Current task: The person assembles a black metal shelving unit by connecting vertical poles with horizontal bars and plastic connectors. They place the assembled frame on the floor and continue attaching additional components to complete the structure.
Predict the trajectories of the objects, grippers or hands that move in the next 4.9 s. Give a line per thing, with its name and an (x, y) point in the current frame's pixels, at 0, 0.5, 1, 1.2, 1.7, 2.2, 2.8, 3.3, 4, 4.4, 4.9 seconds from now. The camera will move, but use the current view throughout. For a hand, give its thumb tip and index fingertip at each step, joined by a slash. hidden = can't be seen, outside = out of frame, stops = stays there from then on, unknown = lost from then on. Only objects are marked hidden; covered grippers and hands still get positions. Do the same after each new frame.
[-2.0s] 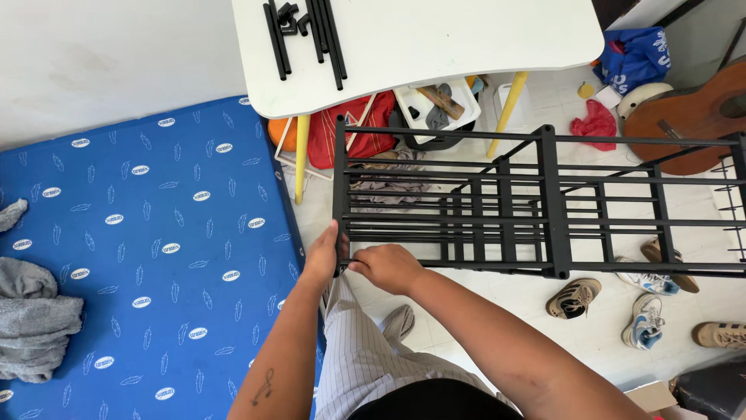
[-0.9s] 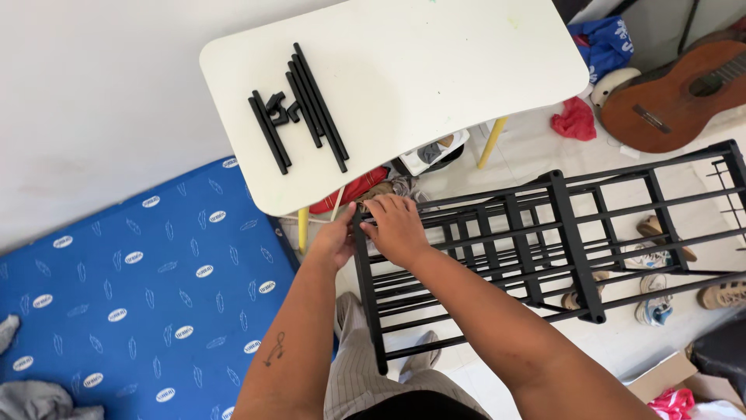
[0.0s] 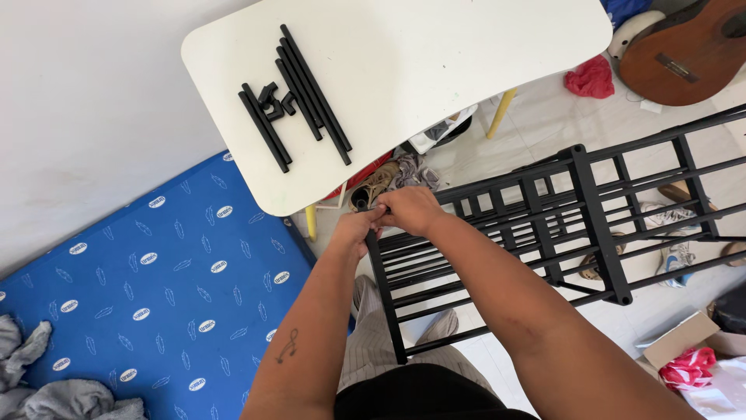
left hand: (381, 206)/(379, 211) (384, 207)/(378, 214) (386, 258)/(385, 253) (386, 256)/(387, 253) (391, 250)/(382, 250) (394, 252)/(382, 251) (393, 253)/(383, 253) (356, 208)/(356, 214) (356, 208)/(363, 204) (358, 209)/(364, 206) (373, 226)/(362, 206)
right hand: (375, 224)/(386, 214) (375, 226)/(390, 217) (381, 244)/(391, 220) (383, 250)/(390, 244) (391, 274)/(396, 258) (391, 270)/(401, 256) (389, 274)/(403, 258) (386, 234)/(391, 207) (373, 234)/(383, 214) (373, 234)/(390, 215) (374, 242)/(385, 216)

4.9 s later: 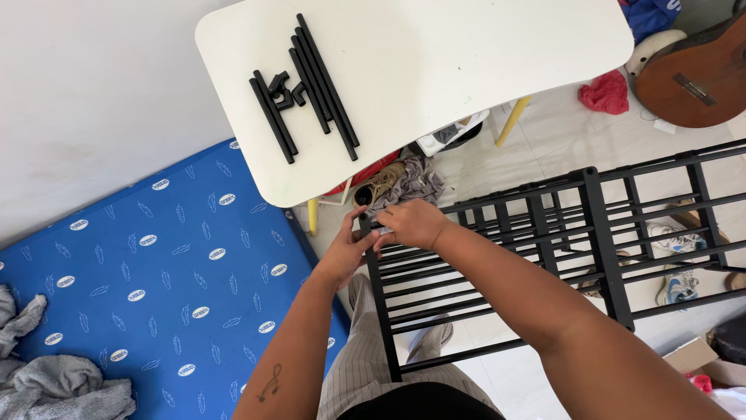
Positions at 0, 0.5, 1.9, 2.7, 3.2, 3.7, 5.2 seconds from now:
left hand: (376, 231)/(366, 209) (385, 257)/(368, 210) (355, 208)/(358, 211) (366, 214)/(372, 220) (357, 207)/(370, 218) (359, 221)/(378, 246) (409, 257)/(374, 239)
right hand: (376, 247)/(389, 221) (381, 249)/(392, 224) (377, 258)/(386, 226) (380, 232)/(391, 230) (383, 234)/(381, 221) (379, 237)/(393, 231) (519, 284)/(524, 258)

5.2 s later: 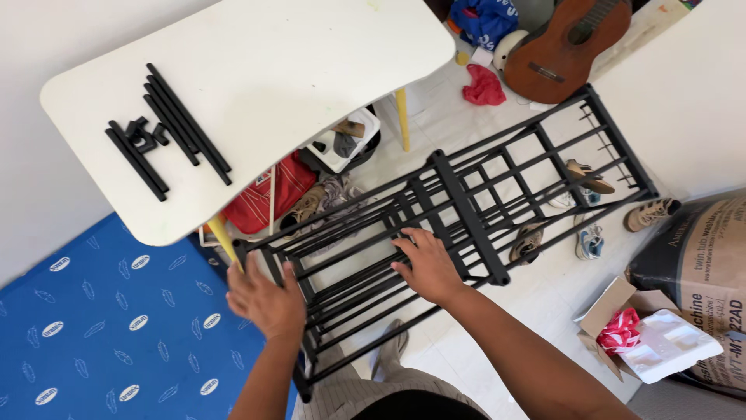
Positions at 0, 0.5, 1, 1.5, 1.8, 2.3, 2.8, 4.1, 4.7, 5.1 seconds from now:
black metal shelving frame: (449, 233) (450, 237) (480, 227) (480, 211) (468, 195) (488, 197) (483, 202) (464, 202) (482, 206) (482, 206)
black wire hook rack: (610, 146) (610, 146) (610, 146) (610, 146) (610, 146) (593, 137) (589, 143) (452, 90) (400, 65) (384, 45)
left hand: (289, 265)/(251, 255) (425, 254)/(405, 219) (476, 228)/(463, 192) (538, 160)/(535, 125) (564, 132)/(557, 104) (564, 112)/(554, 109) (555, 118)/(551, 116) (423, 119)/(409, 103) (412, 130)/(400, 115) (412, 136)/(399, 120)
right hand: (394, 267)/(395, 243) (457, 281)/(461, 263) (526, 251)/(531, 239) (591, 170)/(601, 158) (602, 152)/(604, 166) (592, 161)/(579, 189) (601, 180)/(585, 183) (475, 141)/(470, 126) (413, 111)/(419, 90) (410, 94)/(411, 63)

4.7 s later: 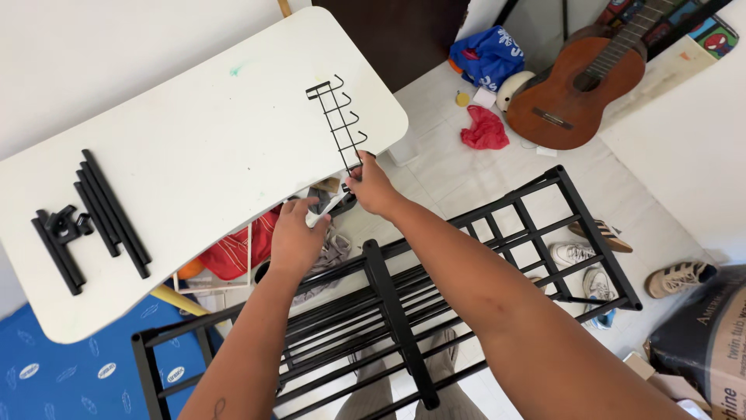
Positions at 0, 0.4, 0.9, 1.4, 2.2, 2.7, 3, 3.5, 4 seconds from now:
black metal shelving frame: (394, 321) (394, 321) (394, 310) (404, 270) (430, 245) (447, 249) (429, 253) (481, 260) (387, 277)
black wire hook rack: (338, 128) (322, 106) (294, 95) stops
left hand: (327, 219)/(316, 202) (326, 226)/(314, 208) (393, 218)/(386, 199) (559, 273)/(559, 255) (588, 261)/(577, 255) (599, 269)/(586, 264) (605, 277)/(598, 261) (527, 162)/(507, 142) (513, 164)/(484, 152)
right hand: (348, 182)/(357, 155) (347, 161)/(346, 128) (419, 202)/(420, 190) (620, 260)/(617, 259) (527, 261)/(518, 259) (530, 260)/(520, 261) (527, 262)/(517, 266) (547, 184)/(540, 187) (469, 165)/(466, 180)

